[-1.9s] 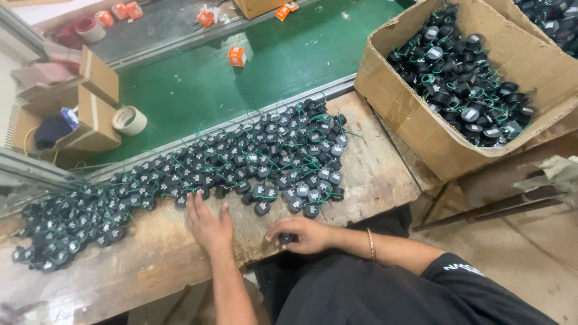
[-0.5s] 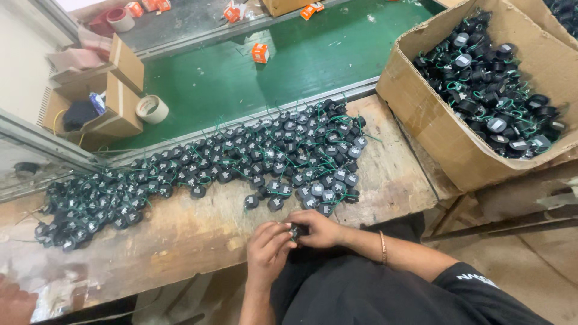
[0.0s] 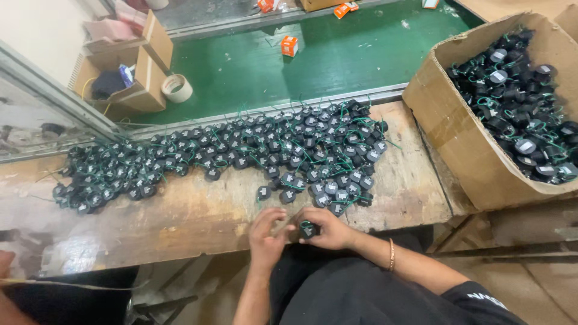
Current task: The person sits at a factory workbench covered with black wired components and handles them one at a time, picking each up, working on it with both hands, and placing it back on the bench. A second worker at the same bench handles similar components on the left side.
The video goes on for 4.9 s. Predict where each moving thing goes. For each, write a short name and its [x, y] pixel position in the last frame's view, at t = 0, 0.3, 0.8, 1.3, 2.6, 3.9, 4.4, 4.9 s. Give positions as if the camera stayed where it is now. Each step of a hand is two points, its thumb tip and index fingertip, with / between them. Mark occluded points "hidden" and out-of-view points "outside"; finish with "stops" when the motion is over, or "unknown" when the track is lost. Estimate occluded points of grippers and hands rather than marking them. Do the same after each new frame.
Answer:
black round component with green wire: [308, 229] [304, 229] [302, 233] [289, 244] [299, 232] [302, 231] [320, 214] [318, 224]
black round component with green wire: hidden hidden hidden hidden hidden [199, 213] [212, 223] [212, 231]
left hand: [292, 225]/[282, 217] [139, 163]/[115, 160] [181, 161]/[157, 145] [248, 178]/[223, 166] [154, 136]/[124, 128] [207, 205]/[196, 198] [199, 218]/[195, 212] [310, 209]/[311, 205]
right hand: [302, 241]/[300, 227] [303, 240]/[291, 220] [299, 240]/[290, 232] [288, 251]/[278, 243] [299, 240]/[288, 231] [300, 239]/[290, 229] [314, 224]/[304, 203] [309, 238]/[301, 211]

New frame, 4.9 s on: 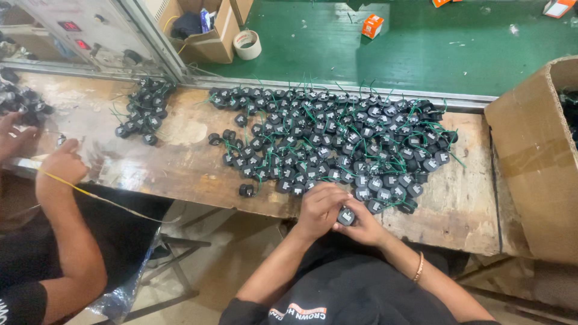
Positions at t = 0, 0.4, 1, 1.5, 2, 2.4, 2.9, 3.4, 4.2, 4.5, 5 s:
black round component with green wire: [346, 216] [335, 221] [340, 225] [344, 216] [342, 223] [338, 228] [347, 204] [352, 207] [355, 207] [353, 216] [357, 208]
black round component with green wire: [246, 190] [246, 190] [246, 190] [275, 194] [330, 219] [325, 225] [334, 198] [340, 201] [344, 200] [340, 209] [347, 200]
black round component with green wire: hidden hidden hidden hidden hidden hidden [244, 174] [239, 187] [331, 213] [327, 222] [331, 212]
left hand: [343, 198]/[347, 195] [336, 221]/[325, 215] [252, 198]/[247, 189] [283, 198]/[279, 191] [324, 218]/[328, 212] [328, 220]/[320, 216] [247, 187]/[250, 174] [247, 184]/[244, 178] [319, 213]/[318, 208] [329, 215]/[316, 212] [245, 172]/[231, 162]
right hand: [331, 226]/[332, 198] [324, 230]/[326, 214] [323, 237]/[326, 220] [325, 224]/[326, 195] [324, 235]/[325, 215] [321, 239]/[321, 219] [338, 210]/[328, 194] [343, 213]/[334, 197] [341, 214]/[335, 197] [335, 225]/[330, 207] [343, 216]/[337, 199]

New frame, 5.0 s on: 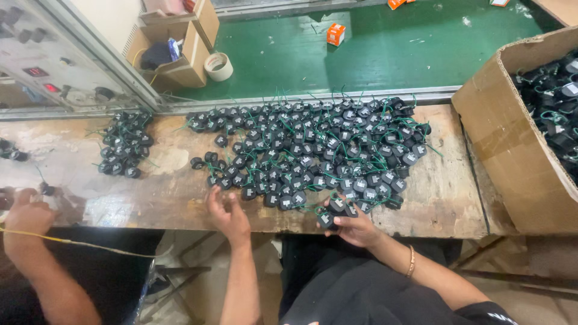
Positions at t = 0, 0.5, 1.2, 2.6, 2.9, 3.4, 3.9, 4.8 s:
black round component with green wire: [349, 210] [346, 212] [347, 210] [345, 215] [345, 214] [343, 214] [343, 217] [340, 223]
black round component with green wire: [324, 218] [321, 220] [323, 211] [315, 213] [316, 213] [314, 213] hidden hidden
black round component with green wire: [225, 183] [234, 199] [275, 223] [319, 228] [320, 227] [318, 226] hidden hidden
black round component with green wire: hidden hidden [236, 183] [236, 183] [234, 192] [219, 199] [314, 214] [318, 226]
left hand: [234, 191]/[217, 184] [239, 194]/[228, 188] [270, 217]/[267, 213] [234, 192]/[224, 178] [239, 194]/[232, 188] [228, 192]/[218, 188] [323, 210]/[319, 204] [310, 217]/[295, 213]
right hand: [336, 221]/[328, 204] [334, 222]/[325, 205] [335, 219]/[328, 196] [331, 226]/[321, 194] [332, 224]/[321, 193] [329, 222]/[320, 194] [331, 226]/[320, 192] [325, 237]/[315, 204]

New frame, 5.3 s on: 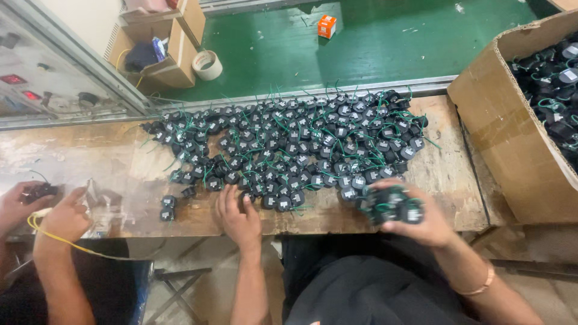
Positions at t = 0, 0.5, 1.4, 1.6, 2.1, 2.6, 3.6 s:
black round component with green wire: [244, 199] [237, 208] [338, 219] [335, 216] [327, 220] [327, 226] [330, 218]
left hand: [246, 199]/[235, 189] [245, 199]/[238, 195] [327, 219]/[331, 212] [331, 220]/[329, 213] [331, 212]/[318, 212] [263, 194]/[258, 189] [247, 196]/[240, 187]
right hand: [386, 229]/[379, 191] [522, 170]/[536, 143] [327, 229]/[323, 213] [329, 224]/[326, 209] [327, 227]/[318, 207] [321, 235]/[316, 218] [323, 227]/[317, 216]

